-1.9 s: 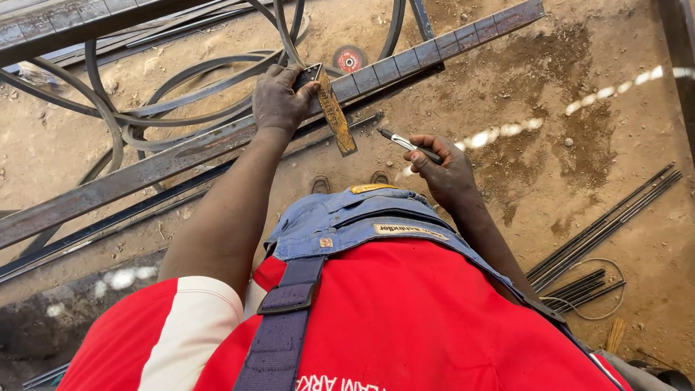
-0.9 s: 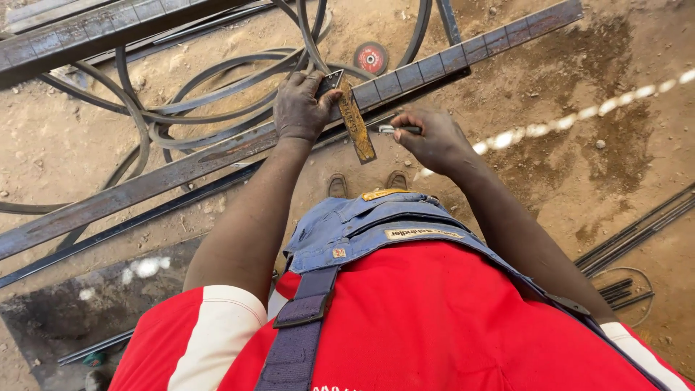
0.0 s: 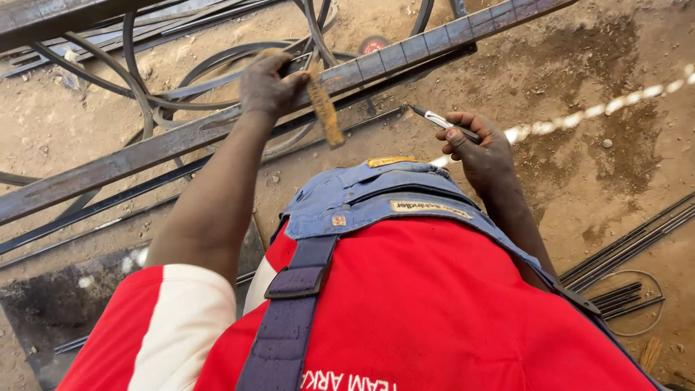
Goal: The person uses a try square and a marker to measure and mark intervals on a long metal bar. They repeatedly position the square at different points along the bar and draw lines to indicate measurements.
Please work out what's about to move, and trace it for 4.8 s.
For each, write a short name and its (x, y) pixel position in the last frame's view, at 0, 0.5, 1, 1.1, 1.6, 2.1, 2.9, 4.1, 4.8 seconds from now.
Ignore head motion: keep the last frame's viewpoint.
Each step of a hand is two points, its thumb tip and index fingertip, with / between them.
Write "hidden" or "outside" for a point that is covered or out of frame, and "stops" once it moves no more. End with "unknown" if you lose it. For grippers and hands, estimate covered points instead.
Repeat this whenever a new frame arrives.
try square with yellow blade and black handle: (318, 95) (330, 92) (333, 88) (332, 89) (334, 87) (245, 146) (219, 134) (270, 175) (271, 177)
black and white marker: (443, 123) (438, 133) (389, 87) (374, 76) (370, 88) (475, 136) (473, 114) outside (564, 17)
long square metal bar with marks: (208, 129) (208, 129) (208, 129) (208, 129) (208, 129) (208, 129) (216, 112) (261, 101) (254, 107)
left hand: (306, 75)/(294, 60) (318, 71)/(303, 54) (322, 67)/(306, 51) (322, 68)/(304, 50) (324, 66)/(305, 46) (236, 83)/(229, 99) (242, 116)/(228, 106) (245, 107)/(234, 93) (248, 109)/(236, 109)
right hand: (449, 133)/(447, 121) (443, 143)/(441, 130) (390, 98)/(386, 88) (377, 86)/(373, 77) (374, 96)/(368, 91) (480, 141)/(480, 129) (479, 119)/(480, 107) (576, 17)/(567, 7) (548, 31)/(545, 30)

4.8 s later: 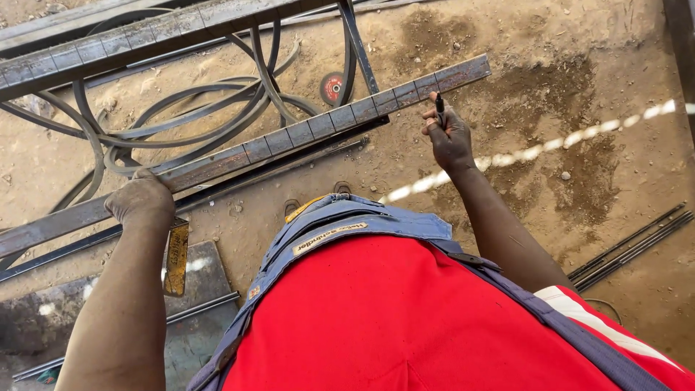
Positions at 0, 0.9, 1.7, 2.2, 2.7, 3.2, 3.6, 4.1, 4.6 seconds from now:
try square with yellow blade and black handle: (177, 248) (232, 121) (257, 102) (259, 100) (258, 101) (258, 103) (258, 103) (166, 108) (166, 115)
black and white marker: (441, 112) (420, 120) (378, 137) (345, 153) (313, 166) (295, 172) (276, 182) stops
long square metal bar with marks: (152, 189) (168, 183) stops
left hand: (151, 187)/(142, 185) (216, 114)/(222, 139) (225, 111)/(240, 128) (227, 110)/(244, 125) (224, 110)/(244, 129) (224, 111)/(246, 129) (225, 114)/(246, 133) (150, 140)/(180, 142) (144, 147)/(173, 153)
right hand: (430, 122)/(425, 123) (418, 126)/(412, 123) (381, 141)/(376, 135) (350, 156)/(343, 150) (322, 168)/(315, 161) (307, 174)/(300, 167) (287, 183)/(282, 177) stops

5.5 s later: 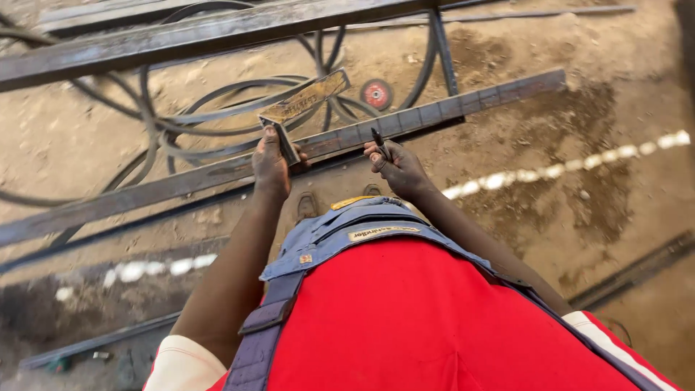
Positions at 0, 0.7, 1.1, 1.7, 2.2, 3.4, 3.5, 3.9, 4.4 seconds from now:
try square with yellow blade and black handle: (293, 106) (364, 186) (403, 173) (403, 169) (375, 129) (370, 146) (369, 146) (372, 146) (372, 140)
black and white marker: (381, 146) (380, 194) (413, 195) (414, 194) (384, 166) (380, 172) (380, 171) (383, 172) (381, 166)
long square metal bar with marks: (230, 169) (230, 169) (231, 170) (210, 153) (206, 157) (209, 158) stops
left hand: (269, 127)/(282, 135) (333, 172)/(325, 174) (281, 179)/(270, 150) (272, 154)/(261, 140) stops
right hand: (372, 155)/(368, 153) (371, 206)/(377, 204) (408, 200)/(413, 212) (409, 200)/(414, 213) (386, 171)/(388, 175) (381, 180)/(383, 185) (381, 180)/(383, 186) (384, 181)/(387, 186) (384, 176)/(385, 179)

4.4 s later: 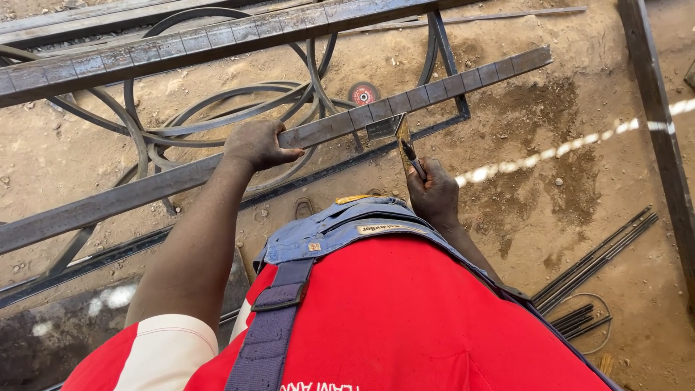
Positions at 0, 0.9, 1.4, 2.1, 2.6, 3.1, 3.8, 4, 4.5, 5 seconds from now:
try square with yellow blade and black handle: (403, 135) (398, 142) (394, 140) (457, 134) (429, 132) (425, 138) (431, 143) (437, 145) (443, 138) (444, 134)
black and white marker: (414, 160) (411, 173) (409, 165) (471, 158) (446, 153) (442, 159) (450, 165) (455, 168) (460, 158) (461, 153)
long square metal bar with marks: (218, 167) (219, 164) (236, 161) (239, 161) (237, 162) (244, 165) (259, 172) (261, 168) (263, 157) (261, 162)
left hand: (301, 155)/(282, 143) (302, 154)/(284, 139) (308, 152)/(287, 131) (299, 162)/(287, 140) (298, 157)/(281, 142) (292, 152)/(283, 139) (314, 179)/(292, 151) (320, 162)/(297, 155) (320, 150)/(310, 130) (257, 187)/(250, 152)
right hand: (418, 168)/(418, 172) (414, 178)/(415, 179) (415, 173)/(415, 167) (471, 164)/(473, 168) (446, 159)/(447, 163) (443, 165)/(446, 172) (449, 168)/(449, 175) (454, 171)/(454, 178) (458, 164)/(463, 179) (459, 159)/(464, 173)

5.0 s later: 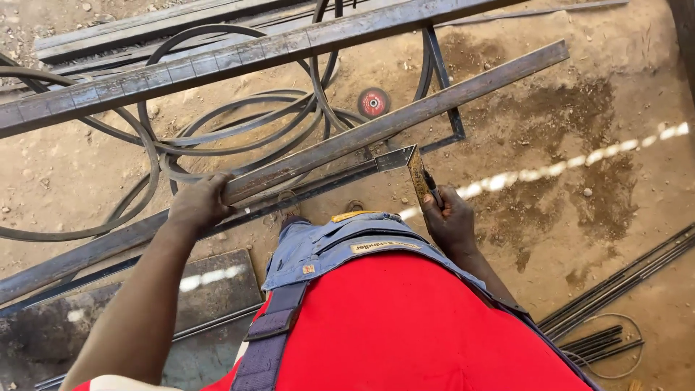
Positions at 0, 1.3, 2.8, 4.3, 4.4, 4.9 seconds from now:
try square with yellow blade and black handle: (416, 168) (438, 177) (362, 130) (362, 130) (357, 120) (277, 11)
black and white marker: (432, 188) (467, 184) (436, 192) (427, 175) (436, 184) (483, 199)
long square metal bar with marks: (241, 188) (269, 170) (279, 156) stops
left hand: (236, 213)/(231, 178) (348, 186)/(321, 139) (347, 121)/(338, 103) (344, 119)/(336, 101) (336, 114)/(324, 102) (268, 57)/(265, 60)
right hand: (430, 194)/(435, 209) (444, 199)/(444, 195) (441, 207)/(444, 197) (430, 185)/(424, 171) (439, 195)/(434, 181) (487, 211)/(488, 199)

